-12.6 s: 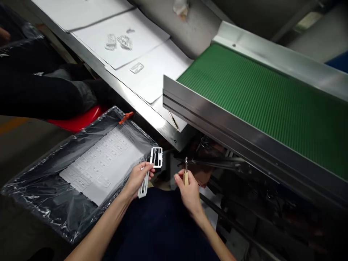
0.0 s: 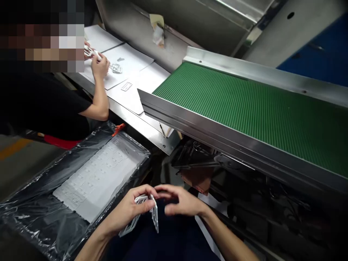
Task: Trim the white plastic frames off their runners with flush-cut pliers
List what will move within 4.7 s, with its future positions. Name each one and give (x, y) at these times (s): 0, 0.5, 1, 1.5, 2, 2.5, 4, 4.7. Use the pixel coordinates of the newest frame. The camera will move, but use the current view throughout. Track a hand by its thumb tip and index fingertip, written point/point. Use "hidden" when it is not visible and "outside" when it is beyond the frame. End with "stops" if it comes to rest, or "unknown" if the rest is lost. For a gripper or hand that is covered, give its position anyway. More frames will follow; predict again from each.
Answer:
flush-cut pliers with tan handles: hidden hidden hidden (178, 175) (185, 200) (186, 203) (194, 191) (184, 203)
bunch of white plastic frames: (148, 210) (140, 211) (144, 205) (148, 218) (160, 215) (164, 220) (161, 215) (150, 215)
left hand: (157, 201)/(156, 199) (144, 198)/(147, 204) (147, 195)/(147, 202) (152, 197)/(152, 203) (166, 198)/(162, 205) (170, 201)/(165, 208) (170, 215)/(169, 202) (156, 187)/(168, 196)

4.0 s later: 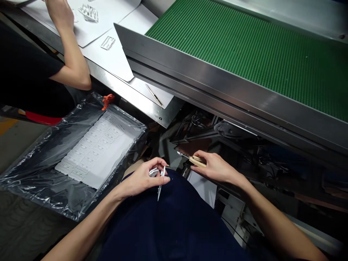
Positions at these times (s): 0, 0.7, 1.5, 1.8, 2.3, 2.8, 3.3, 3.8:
flush-cut pliers with tan handles: (192, 159) (182, 169) (184, 164) (184, 159) (182, 158) (176, 145) (189, 149) (191, 150)
bunch of white plastic frames: (159, 180) (149, 180) (146, 181) (146, 180) (151, 170) (155, 172) (155, 167) (156, 166)
left hand: (168, 179)/(167, 168) (152, 155)/(166, 164) (150, 157)/(164, 163) (149, 156)/(164, 160) (151, 149)/(165, 149) (156, 151)/(171, 157) (156, 146)/(168, 145) (157, 146)/(168, 145)
right hand: (194, 167)/(195, 163) (185, 175)/(181, 163) (181, 171)/(183, 166) (180, 166)/(183, 161) (173, 166)/(176, 162) (169, 150)/(172, 144) (186, 153)/(187, 148) (185, 153)/(190, 150)

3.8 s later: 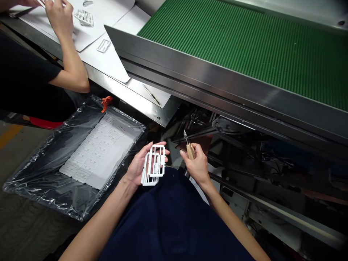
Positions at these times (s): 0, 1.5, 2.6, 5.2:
flush-cut pliers with tan handles: (189, 148) (185, 152) (170, 148) hidden
bunch of white plastic frames: (154, 165) (153, 162) (152, 151) hidden
left hand: (154, 145)/(165, 143) (157, 138)/(164, 140) (150, 130)/(156, 134) unknown
right hand: (183, 151)/(188, 148) (182, 150)/(174, 153) (159, 154)/(164, 149) unknown

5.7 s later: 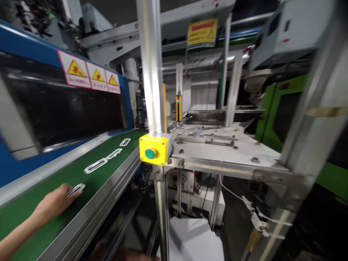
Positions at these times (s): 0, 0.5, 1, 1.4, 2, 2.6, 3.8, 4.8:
white plastic frame: (40, 237) outside hidden hidden hidden hidden hidden hidden

